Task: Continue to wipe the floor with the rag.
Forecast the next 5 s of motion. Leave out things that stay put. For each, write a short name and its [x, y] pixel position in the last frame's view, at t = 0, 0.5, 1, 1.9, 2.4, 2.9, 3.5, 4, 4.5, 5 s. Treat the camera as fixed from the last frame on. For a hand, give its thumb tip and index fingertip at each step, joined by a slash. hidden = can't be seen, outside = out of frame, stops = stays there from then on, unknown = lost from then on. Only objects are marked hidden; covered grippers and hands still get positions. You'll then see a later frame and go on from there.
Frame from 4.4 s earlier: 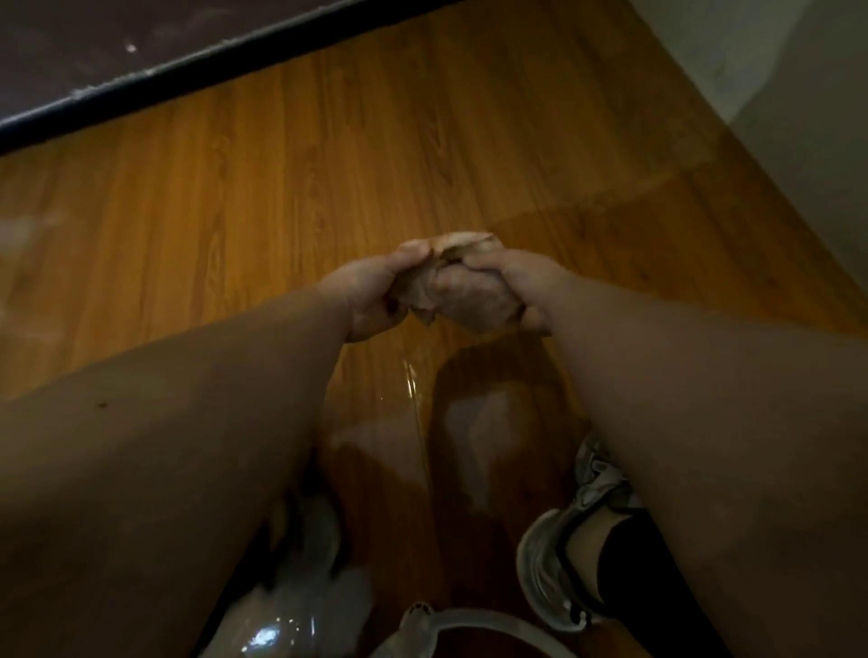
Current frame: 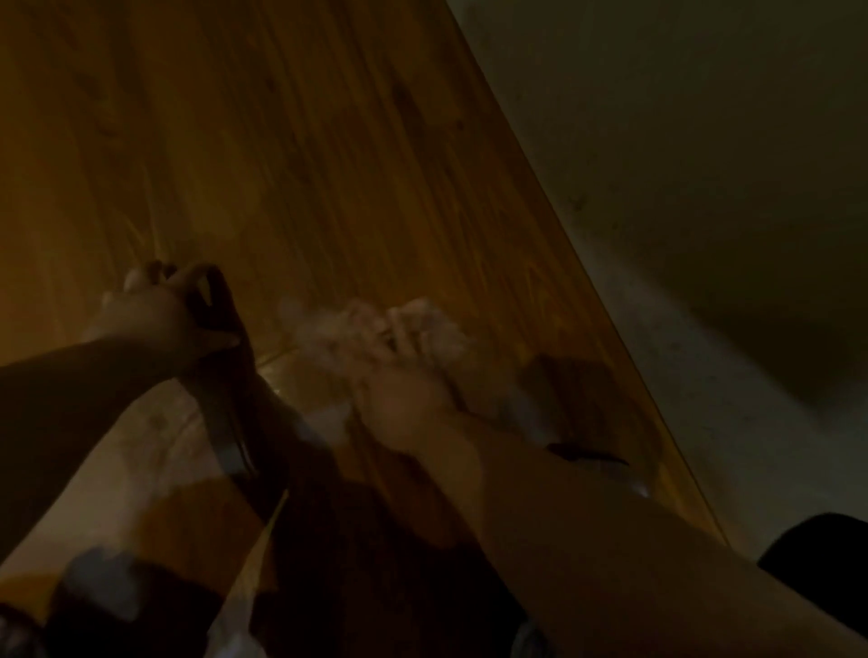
beige cleaning rag: hidden hidden [522, 215] [368, 206] [308, 232] [221, 376] [93, 507] [233, 354] [295, 285] [310, 235]

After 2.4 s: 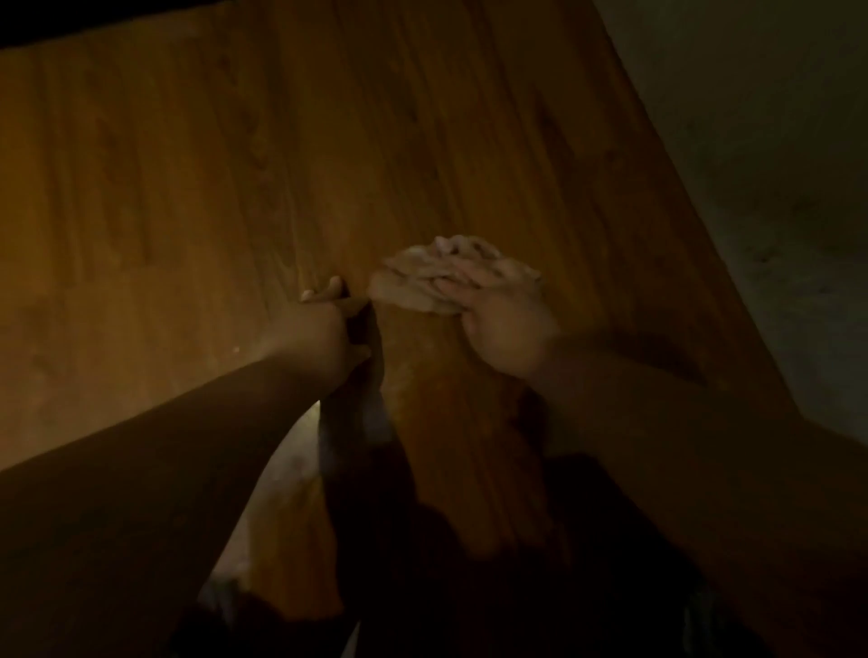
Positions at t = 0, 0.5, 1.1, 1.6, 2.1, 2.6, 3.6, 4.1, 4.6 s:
beige cleaning rag: [448, 274] [360, 425] [238, 546] [370, 400] [431, 330] [447, 276] hidden hidden [362, 511]
left hand: [368, 350]/[364, 287] [234, 408]/[257, 397] [270, 559]/[244, 512] [388, 434]/[393, 371] [444, 371]/[481, 327] [480, 303]/[504, 269] unknown
right hand: [468, 304]/[432, 277] [324, 497]/[292, 449] [478, 360]/[471, 325] [513, 296]/[523, 256] [509, 291]/[538, 255] [516, 296]/[538, 254] [497, 334]/[514, 292] [495, 415]/[503, 369] [460, 470]/[471, 420]

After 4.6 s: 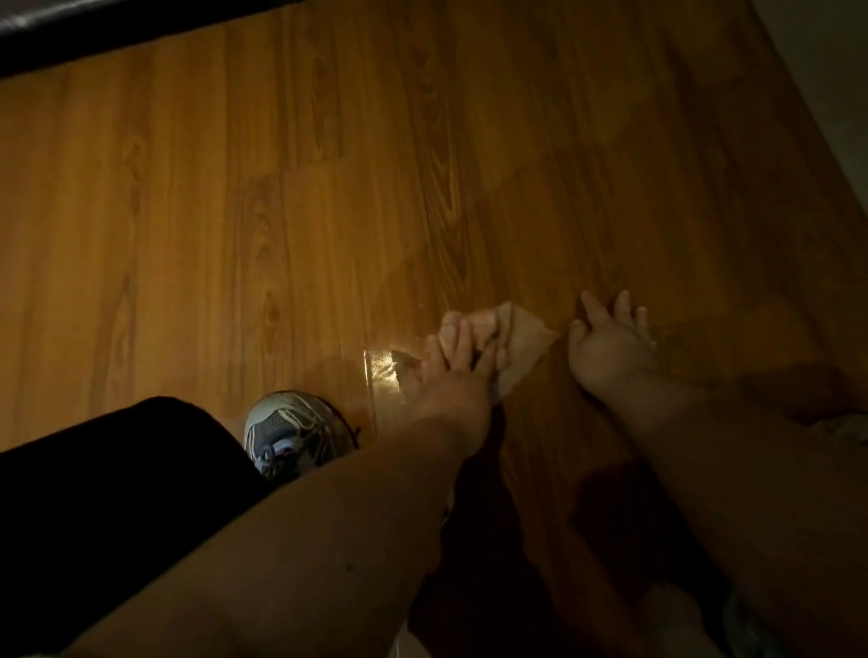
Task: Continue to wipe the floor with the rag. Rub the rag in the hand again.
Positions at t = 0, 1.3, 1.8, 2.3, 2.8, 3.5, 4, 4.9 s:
beige cleaning rag: [486, 347] [320, 342] [331, 247] [167, 385] [209, 271] [80, 388] [100, 313] [274, 191]
left hand: [485, 397]/[493, 331] [229, 316]/[228, 313] [157, 301]/[141, 268] [169, 274]/[145, 231] [158, 277]/[145, 252] [114, 358]/[96, 363] [133, 316]/[103, 305] [280, 212]/[295, 191]
right hand: [575, 317]/[584, 288] [333, 290]/[349, 294] [322, 284]/[316, 240] [197, 315]/[214, 306] [197, 307]/[180, 288] [292, 252]/[296, 219] [334, 204]/[344, 171] [333, 208]/[351, 177]

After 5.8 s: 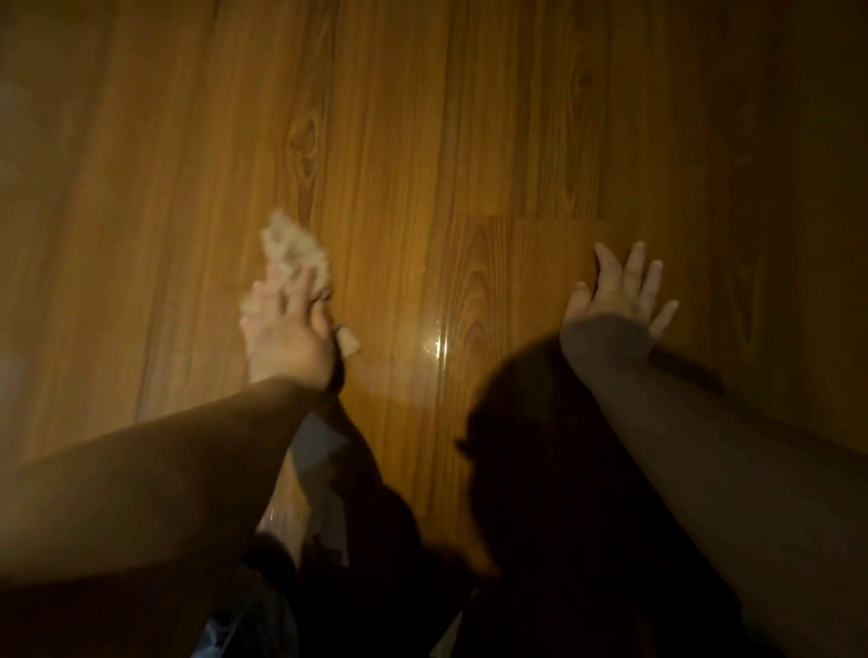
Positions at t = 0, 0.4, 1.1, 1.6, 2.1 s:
beige cleaning rag: [296, 278] [444, 406] [629, 376] [823, 453] [806, 337]
left hand: [314, 305]/[300, 270] [474, 457]/[467, 395] [571, 344]/[618, 315] outside/[797, 227] [737, 309]/[656, 303]
right hand: [584, 290]/[601, 245] [564, 347]/[571, 302] [695, 301]/[609, 335] outside outside

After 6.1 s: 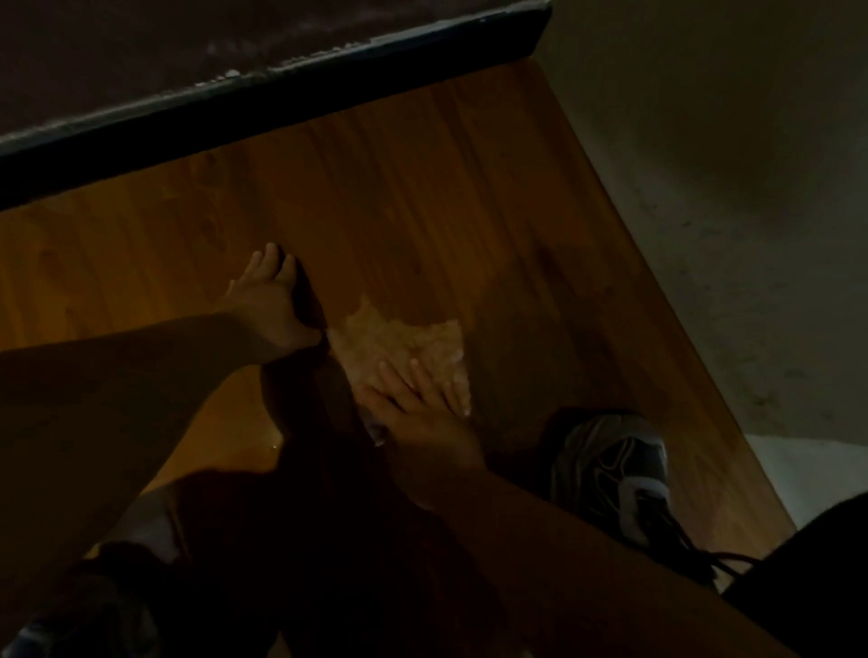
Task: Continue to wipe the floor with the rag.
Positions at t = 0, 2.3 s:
beige cleaning rag: [403, 366] [558, 207]
left hand: [323, 334]/[286, 250] [279, 314]/[261, 245]
right hand: [400, 393]/[394, 361] [522, 246]/[534, 209]

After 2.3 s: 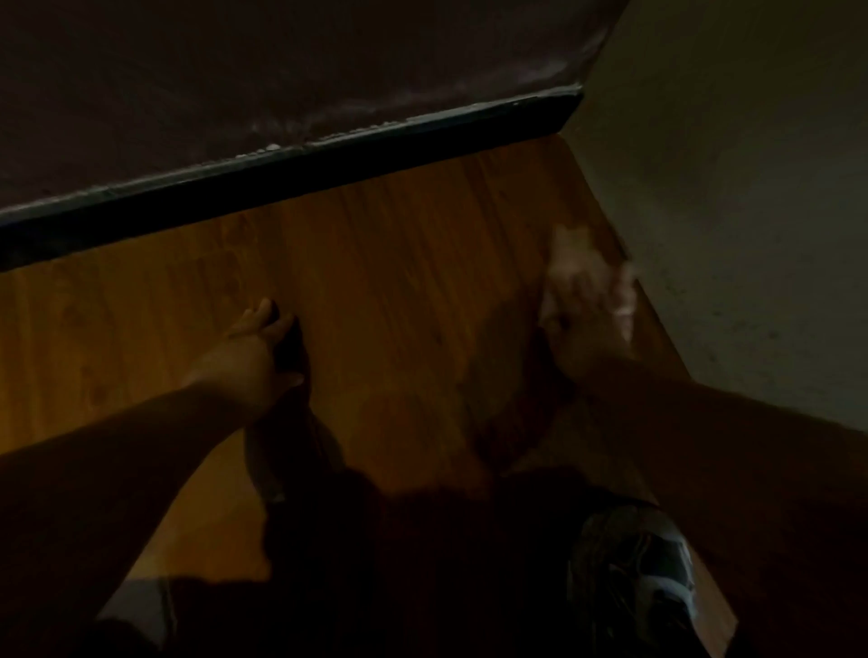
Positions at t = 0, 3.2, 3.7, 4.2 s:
beige cleaning rag: [586, 282] hidden hidden [328, 388]

